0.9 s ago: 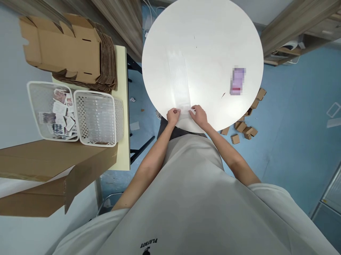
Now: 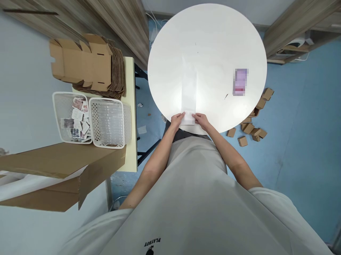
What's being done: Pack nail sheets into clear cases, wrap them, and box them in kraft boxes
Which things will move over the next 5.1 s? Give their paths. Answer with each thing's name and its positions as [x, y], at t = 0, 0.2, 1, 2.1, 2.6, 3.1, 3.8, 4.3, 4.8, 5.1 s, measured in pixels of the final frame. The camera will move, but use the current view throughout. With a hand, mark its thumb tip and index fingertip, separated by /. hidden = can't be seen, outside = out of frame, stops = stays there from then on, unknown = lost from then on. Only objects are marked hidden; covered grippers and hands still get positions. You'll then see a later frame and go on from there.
translucent white wrapping sheet: [189, 94] [188, 94] [187, 95] [189, 92] [189, 91] [188, 93] [190, 93] [195, 92] [193, 97] [190, 103]
left hand: [186, 110]/[186, 116] [184, 112]/[184, 118] [185, 115]/[189, 112] [182, 109]/[183, 111] [183, 107]/[182, 98] [182, 110]/[188, 103] [184, 104]/[182, 107] [186, 100]/[187, 96] [185, 112]/[192, 103] [187, 120]/[191, 111]
right hand: [190, 113]/[193, 117] [191, 117]/[194, 112] [193, 124]/[186, 113] [191, 109]/[193, 111] [191, 107]/[189, 102] [190, 114]/[187, 108] [190, 104]/[190, 104] [194, 99]/[190, 99] [191, 113]/[188, 105] [196, 121]/[188, 113]

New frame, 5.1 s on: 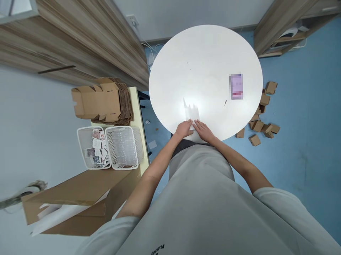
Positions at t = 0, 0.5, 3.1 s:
translucent white wrapping sheet: [192, 115] [190, 114] [209, 98]
left hand: [192, 131]/[194, 122] [190, 119]/[189, 118] [207, 110]/[207, 101]
right hand: [200, 130]/[192, 124] [196, 118]/[193, 115] [208, 96]/[210, 94]

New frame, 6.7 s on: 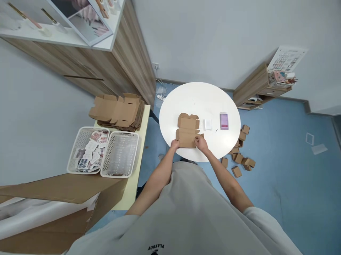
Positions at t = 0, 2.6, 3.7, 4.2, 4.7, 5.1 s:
folding kraft mailer box: [188, 131] [184, 134] [187, 134] [186, 136] stops
right hand: [196, 140]/[195, 138] [186, 147]/[188, 133] [202, 143]/[201, 141] [201, 143]/[200, 141] [195, 145]/[195, 146] [194, 142]/[196, 145]

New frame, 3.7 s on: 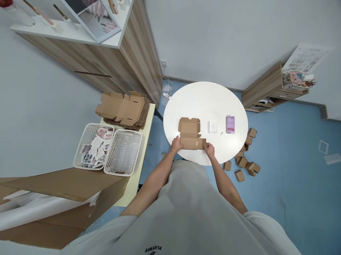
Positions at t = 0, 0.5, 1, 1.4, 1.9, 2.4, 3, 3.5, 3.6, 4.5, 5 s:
translucent white wrapping sheet: [213, 127] [213, 127] [213, 127] [213, 127] [213, 127] [213, 126] [200, 143] [192, 141] [192, 143] stops
right hand: [205, 146]/[205, 144] [205, 146]/[204, 144] [198, 148]/[198, 148] [197, 145]/[199, 148] [212, 127]/[217, 128] [211, 129]/[214, 127] [198, 147]/[200, 143] [193, 141]/[197, 137] [193, 143]/[197, 139] [199, 139]/[200, 138] [199, 139]/[200, 134]

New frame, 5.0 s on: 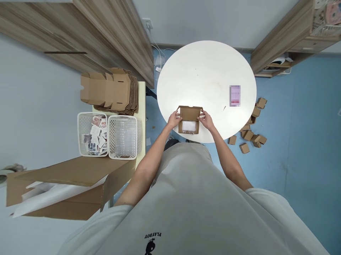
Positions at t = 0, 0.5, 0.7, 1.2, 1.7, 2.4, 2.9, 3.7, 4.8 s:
left hand: [182, 118]/[180, 111] [182, 122]/[184, 114] [182, 128]/[183, 118] [183, 133]/[183, 127] [184, 133]/[185, 130] [185, 134]/[186, 133] [182, 130]/[185, 128] [181, 125]/[183, 125] [182, 124]/[182, 124]
right hand: [198, 117]/[200, 111] [202, 122]/[200, 115] [201, 129]/[200, 119] [200, 131]/[200, 127] [202, 129]/[201, 126] [202, 130]/[201, 125] [201, 127]/[201, 125] [204, 126]/[203, 127] [203, 125]/[203, 126]

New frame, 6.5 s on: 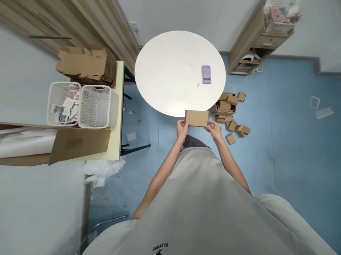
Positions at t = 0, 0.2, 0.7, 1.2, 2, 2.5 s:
folding kraft mailer box: [197, 118] [199, 122] [215, 125] [231, 118] [231, 118] hidden
left hand: [187, 122]/[184, 121] [193, 126]/[190, 124] [223, 123]/[223, 121] [245, 123]/[244, 118] [215, 113]/[215, 111] [166, 109]/[164, 107]
right hand: [204, 126]/[208, 123] [210, 132]/[213, 129] [240, 127]/[240, 128] [258, 123]/[258, 121] [223, 110]/[223, 110] [169, 110]/[170, 107]

